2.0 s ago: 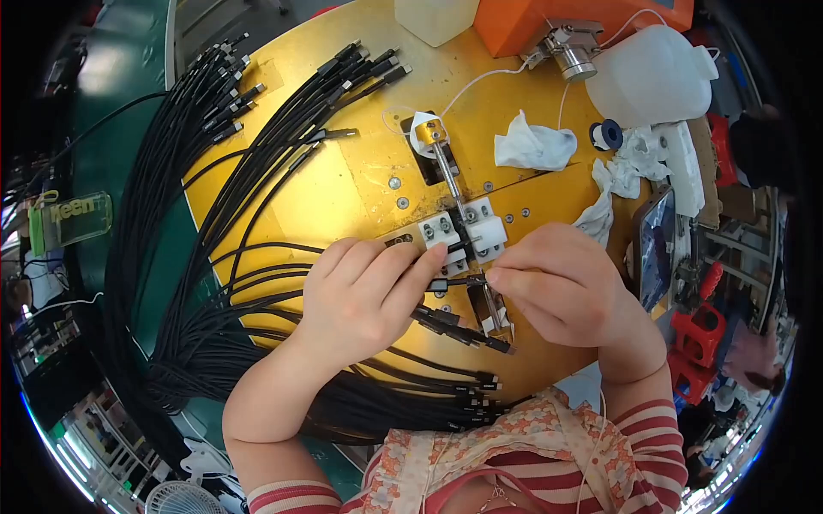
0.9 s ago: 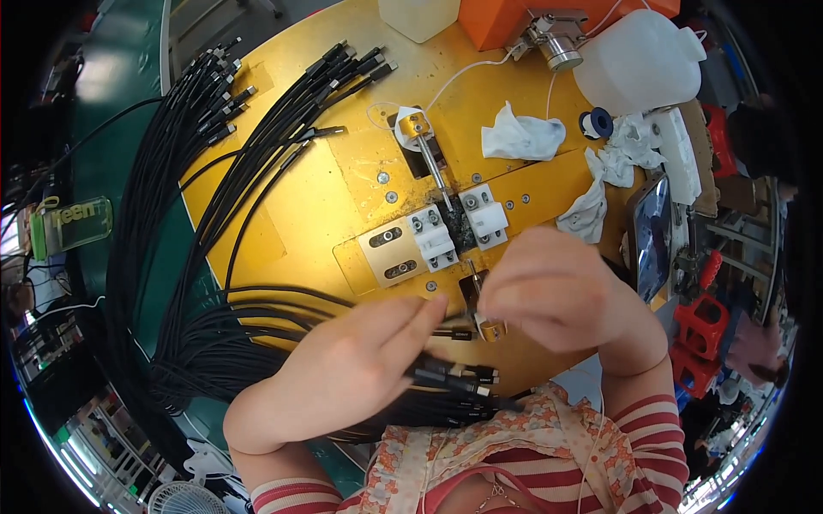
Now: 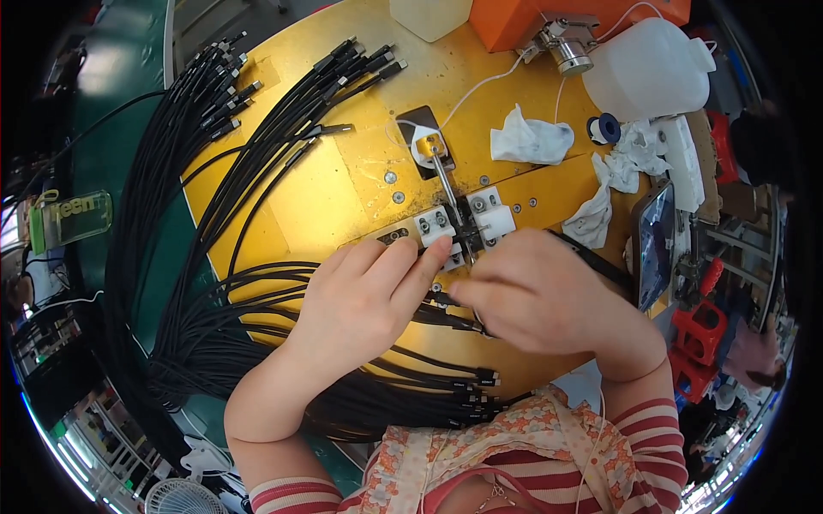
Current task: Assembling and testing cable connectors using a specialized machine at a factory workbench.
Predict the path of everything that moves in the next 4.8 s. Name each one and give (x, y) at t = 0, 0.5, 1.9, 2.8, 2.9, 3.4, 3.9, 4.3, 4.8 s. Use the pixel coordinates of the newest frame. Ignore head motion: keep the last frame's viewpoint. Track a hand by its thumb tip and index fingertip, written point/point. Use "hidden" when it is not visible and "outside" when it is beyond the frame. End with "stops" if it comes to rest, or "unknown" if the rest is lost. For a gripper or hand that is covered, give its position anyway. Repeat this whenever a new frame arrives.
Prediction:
bunch of black cables: (275, 298) (276, 301) (277, 296) (275, 304) (275, 303) (278, 316) (283, 319) (278, 316) (285, 301)
left hand: (401, 284)/(436, 239) (391, 286)/(425, 239) (403, 280)/(438, 241) (404, 284)/(435, 241) (403, 281)/(433, 242) (438, 362)/(449, 329) (449, 380)/(453, 345) (437, 339)/(446, 313) (411, 281)/(441, 244)
right hand: (487, 312)/(470, 294) (501, 284)/(501, 274) (495, 246)/(493, 233) (502, 290)/(496, 280) (494, 284)/(495, 271) (498, 341)/(492, 339) (503, 363)/(495, 356) (500, 327)/(496, 321) (490, 244)/(488, 235)

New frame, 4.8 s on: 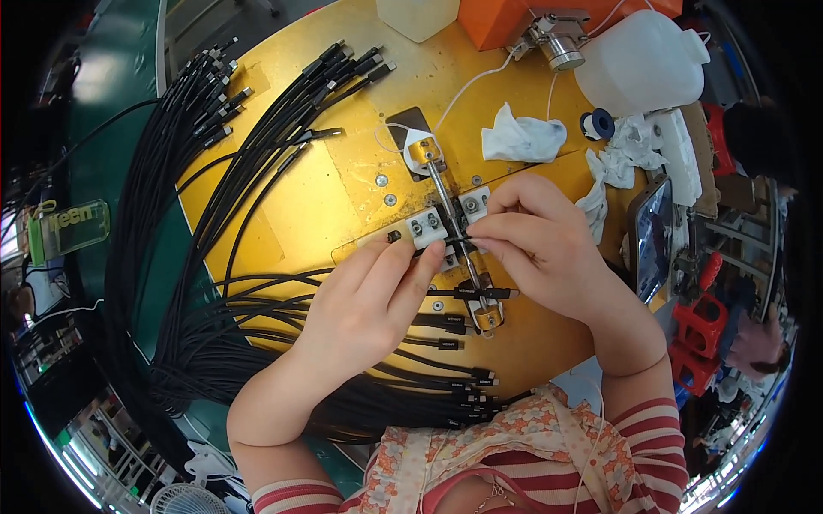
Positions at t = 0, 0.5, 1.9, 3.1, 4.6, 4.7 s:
bunch of black cables: (260, 136) (260, 136) (260, 136) (260, 136) (260, 136) (222, 203)
left hand: (406, 283)/(434, 246) (405, 281)/(437, 244) (401, 283)/(436, 246) (404, 307)/(426, 279) (292, 261)/(276, 235) (264, 235)/(240, 205)
right hand: (485, 245)/(482, 235) (511, 313)/(512, 297) (488, 265)/(484, 253) (494, 310)/(492, 293) (477, 390)/(488, 365) (475, 387)/(487, 364)

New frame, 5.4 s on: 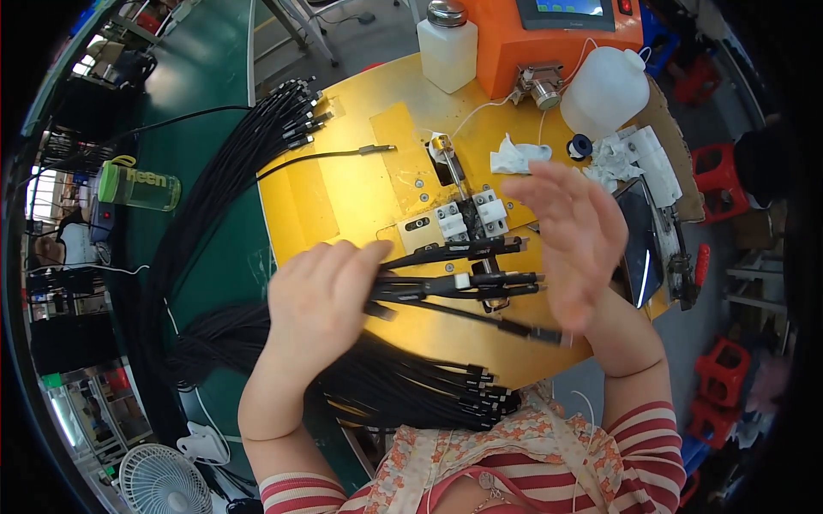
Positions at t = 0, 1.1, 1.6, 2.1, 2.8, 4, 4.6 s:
bunch of black cables: (264, 321) (303, 237) (320, 234) (321, 231) (322, 227) (317, 237) (320, 230)
left hand: (364, 277)/(375, 245) (412, 263)/(420, 247) (418, 285)/(436, 256) (422, 263)/(448, 233) (422, 260)/(446, 232) (426, 282)/(444, 244) (424, 271)/(449, 240)
right hand: (551, 329)/(567, 189) (485, 262)/(478, 243) (485, 278)/(479, 263) (495, 232)/(490, 221) (488, 267)/(482, 255) (491, 261)/(483, 247) (496, 239)/(491, 224)

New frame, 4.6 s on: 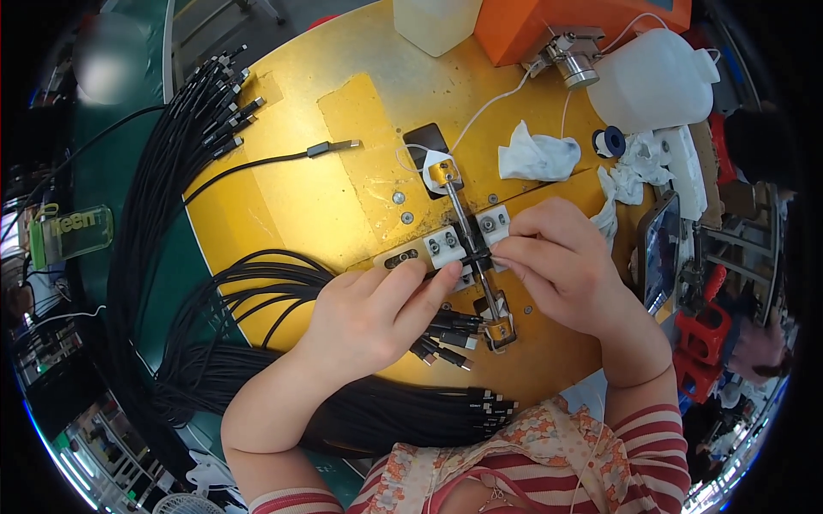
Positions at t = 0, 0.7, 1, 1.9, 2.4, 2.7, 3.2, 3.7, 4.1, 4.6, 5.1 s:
bunch of black cables: (275, 278) (275, 276) (268, 267) (273, 300) (278, 309) (280, 278) (278, 278) (279, 277) (270, 274) (287, 338) (280, 422)
left hand: (416, 305)/(447, 268) (419, 298)/(443, 262) (407, 319)/(429, 273) (423, 363)/(441, 327) (427, 374)/(454, 335) (415, 309)/(457, 267) (416, 303)/(450, 260) (408, 307)/(450, 257) (398, 306)/(429, 258) (409, 410)/(414, 389) (259, 340)/(231, 338)
right hand: (508, 265)/(505, 253) (508, 328)/(492, 307) (506, 312)/(500, 301) (506, 340)/(499, 335) (519, 345)/(505, 341) (502, 267)/(502, 257) (515, 269)/(504, 252) (504, 320)/(488, 306) (506, 312)/(505, 306) (453, 353)/(447, 314) (467, 412)/(467, 409)

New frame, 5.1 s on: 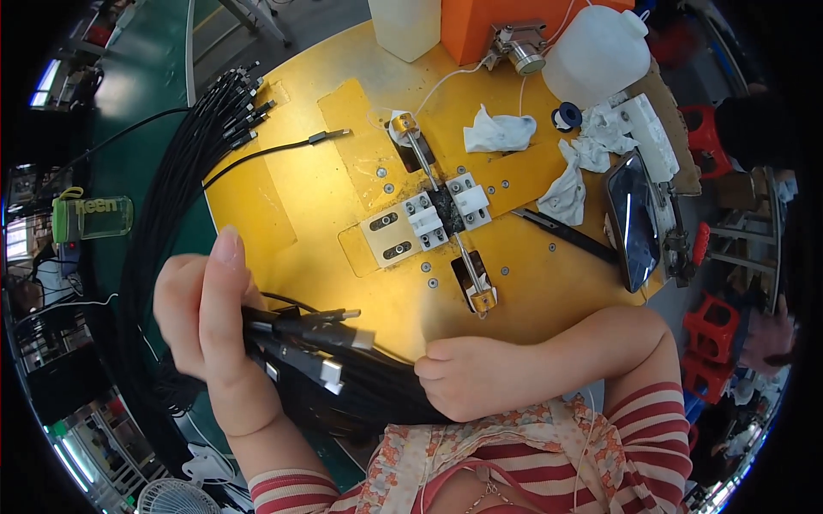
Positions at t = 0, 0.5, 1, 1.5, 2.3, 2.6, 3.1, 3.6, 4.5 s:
bunch of black cables: (257, 328) (267, 279) (268, 281) (265, 277) (272, 274) (273, 271) stops
white wiping cloth: (498, 132) (476, 136) (435, 187) (489, 147) (504, 134) stops
left hand: (252, 270)/(231, 219) (402, 284)/(406, 263) (410, 281)/(424, 259) (393, 274)/(409, 261) (402, 276)/(406, 252) (412, 291)/(412, 267) (400, 269)/(421, 230) (399, 262)/(421, 226) (384, 294)/(405, 250)
right hand: (455, 388)/(456, 385) (492, 149)/(480, 134) (436, 207)/(443, 197) (517, 156)/(508, 142) (463, 274)/(447, 262) (465, 283)/(448, 273) (482, 228)/(468, 213) (488, 208)/(484, 196) (468, 237)/(456, 215)

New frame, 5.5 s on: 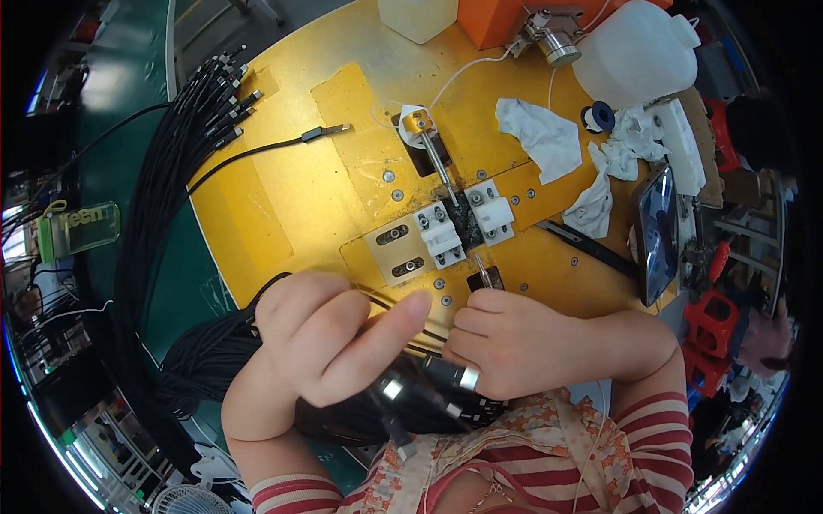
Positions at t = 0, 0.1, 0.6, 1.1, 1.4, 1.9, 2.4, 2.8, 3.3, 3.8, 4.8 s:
bunch of black cables: (255, 321) (261, 317) (277, 303) (278, 306) (277, 305) (283, 293) (280, 298) (277, 295) (277, 311) (282, 312) (278, 294)
left hand: (389, 321)/(426, 299) (394, 307)/(430, 281) (420, 287)/(428, 257) (430, 297)/(430, 277) (434, 295)/(439, 269) (406, 275)/(441, 237) (412, 279)/(444, 237) (409, 274)/(427, 234) (406, 330)/(442, 283) (435, 313)/(445, 280) (402, 274)/(435, 233)
right hand: (476, 365)/(472, 356) (474, 361)/(472, 350) (488, 296)/(481, 287) (489, 291)/(481, 289) (491, 284)/(488, 282) (494, 233)/(495, 222) (473, 297)/(455, 287) (524, 256)/(521, 245) (477, 349)/(451, 326) (506, 298)/(504, 287) (489, 233)/(487, 224)

